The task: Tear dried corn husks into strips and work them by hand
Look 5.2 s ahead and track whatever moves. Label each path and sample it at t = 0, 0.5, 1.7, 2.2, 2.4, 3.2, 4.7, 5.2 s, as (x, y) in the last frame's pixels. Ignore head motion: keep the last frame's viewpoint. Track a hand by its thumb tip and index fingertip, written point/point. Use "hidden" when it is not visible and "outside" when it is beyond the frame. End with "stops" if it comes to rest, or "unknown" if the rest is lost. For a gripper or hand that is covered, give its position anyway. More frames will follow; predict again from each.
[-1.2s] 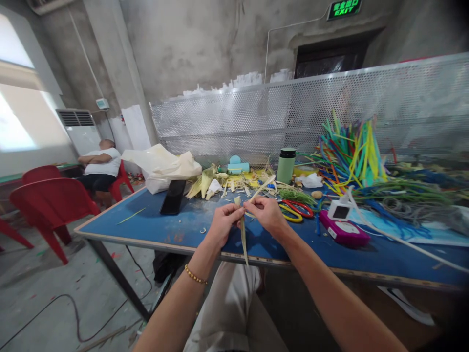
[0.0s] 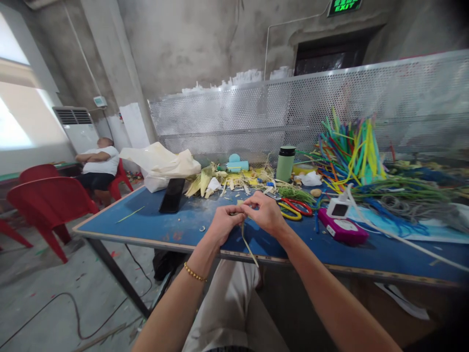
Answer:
left hand: (249, 216)/(248, 213) (249, 214)/(246, 214) (242, 207)/(239, 211) (247, 211)/(240, 218) (246, 211)/(240, 217) (238, 205)/(236, 207) (239, 206)/(236, 209) (242, 208)/(241, 208)

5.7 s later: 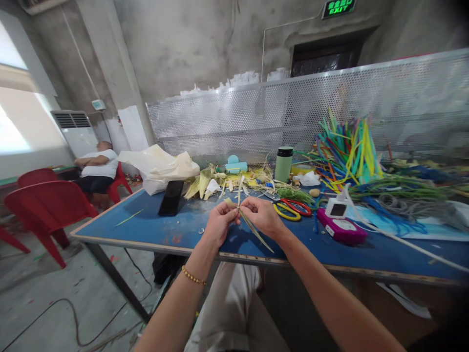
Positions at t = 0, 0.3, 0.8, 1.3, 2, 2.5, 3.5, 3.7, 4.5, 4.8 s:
left hand: (242, 211)/(239, 209) (243, 211)/(239, 211) (242, 211)/(239, 210) (243, 210)/(243, 213) (245, 215)/(245, 215) (242, 207)/(242, 213) (242, 216)/(244, 219) (245, 211)/(246, 217) (241, 216)/(240, 214) (246, 222)/(245, 219)
right hand: (243, 209)/(243, 213) (243, 209)/(244, 214) (243, 209)/(244, 214) (243, 203)/(244, 209) (244, 204)/(248, 212) (245, 201)/(249, 209) (243, 204)/(245, 212) (244, 203)/(246, 211) (247, 228)/(248, 236) (245, 228)/(245, 230)

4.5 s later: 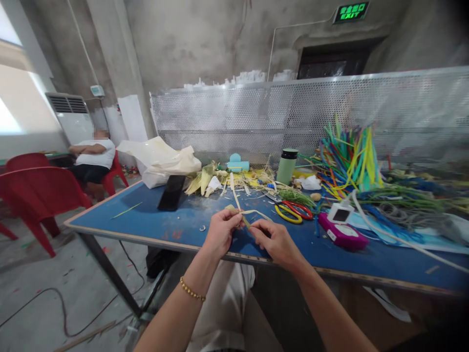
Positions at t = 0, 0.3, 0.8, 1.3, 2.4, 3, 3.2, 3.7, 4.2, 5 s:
braided corn husk strips: (241, 213) (247, 217) (250, 219) (249, 221) (251, 223) (250, 224) (251, 223) (258, 228) (257, 230) (249, 211)
left hand: (246, 216)/(245, 213) (251, 222)/(250, 219) (253, 222)/(252, 227) (253, 223)/(249, 229) (254, 222)/(249, 230) (252, 223)/(248, 233) (253, 222)/(249, 231) (259, 229)/(257, 240) (262, 231)/(259, 240) (255, 212)/(251, 213)
right hand: (251, 228)/(251, 236) (249, 228)/(248, 229) (253, 226)/(253, 232) (252, 230)/(252, 236) (258, 223)/(254, 227) (254, 225)/(257, 233) (254, 224)/(259, 233) (263, 217)/(265, 227) (258, 219)/(262, 229) (264, 211)/(261, 209)

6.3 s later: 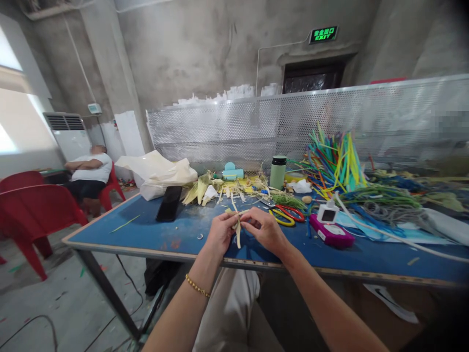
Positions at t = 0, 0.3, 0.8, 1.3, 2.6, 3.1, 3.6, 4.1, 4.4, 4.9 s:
braided corn husk strips: (238, 217) (241, 218) (245, 221) (249, 225) (242, 220) stops
left hand: (242, 217)/(240, 215) (245, 219)/(244, 220) (247, 229)/(247, 232) (247, 230)/(249, 232) (244, 216)/(246, 223) (245, 217)/(243, 222) (248, 218)/(246, 221) (245, 218)/(241, 216) (245, 218)/(243, 216) (248, 218)/(245, 220)
right hand: (242, 223)/(240, 222) (252, 213)/(248, 214) (244, 216)/(246, 218) (257, 205)/(260, 208) (252, 210)/(255, 213) (247, 215)/(252, 219) (252, 209)/(255, 212) (248, 217)/(248, 220) (247, 218)/(245, 220) (248, 219)/(248, 222)

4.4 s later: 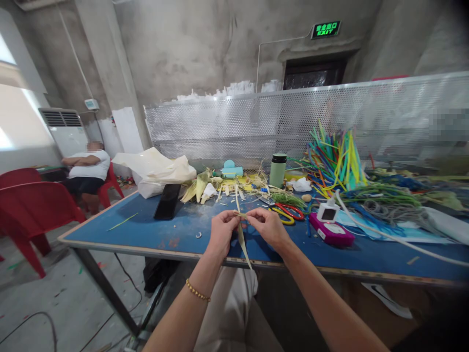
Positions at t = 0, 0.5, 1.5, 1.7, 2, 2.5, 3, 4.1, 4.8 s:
left hand: (244, 217)/(242, 215) (247, 216)/(245, 219) (243, 218)/(244, 217) (240, 215)/(239, 213) (233, 212)/(231, 210) (238, 214)/(237, 211) (245, 219)/(246, 217) (248, 217)/(248, 219) (249, 217)/(246, 220)
right hand: (247, 216)/(244, 218) (248, 217)/(247, 220) (246, 218)/(245, 220) (249, 213)/(247, 216) (241, 223)/(233, 219) (242, 218)/(240, 220) (249, 213)/(249, 215) stops

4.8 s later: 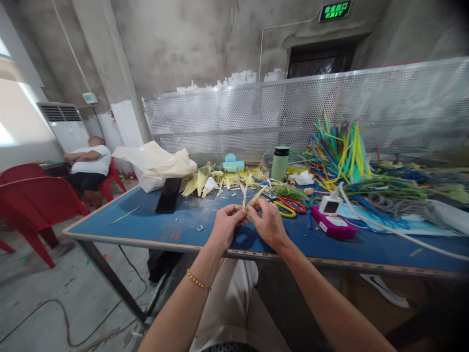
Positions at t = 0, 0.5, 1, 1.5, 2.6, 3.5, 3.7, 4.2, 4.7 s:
right hand: (250, 207)/(250, 210) (253, 207)/(254, 214) (259, 216)/(254, 208) (252, 209)/(252, 208) (246, 209)/(244, 210) (241, 207)/(242, 202) (241, 206)/(243, 205) (242, 205)/(245, 207) (248, 195)/(247, 198)

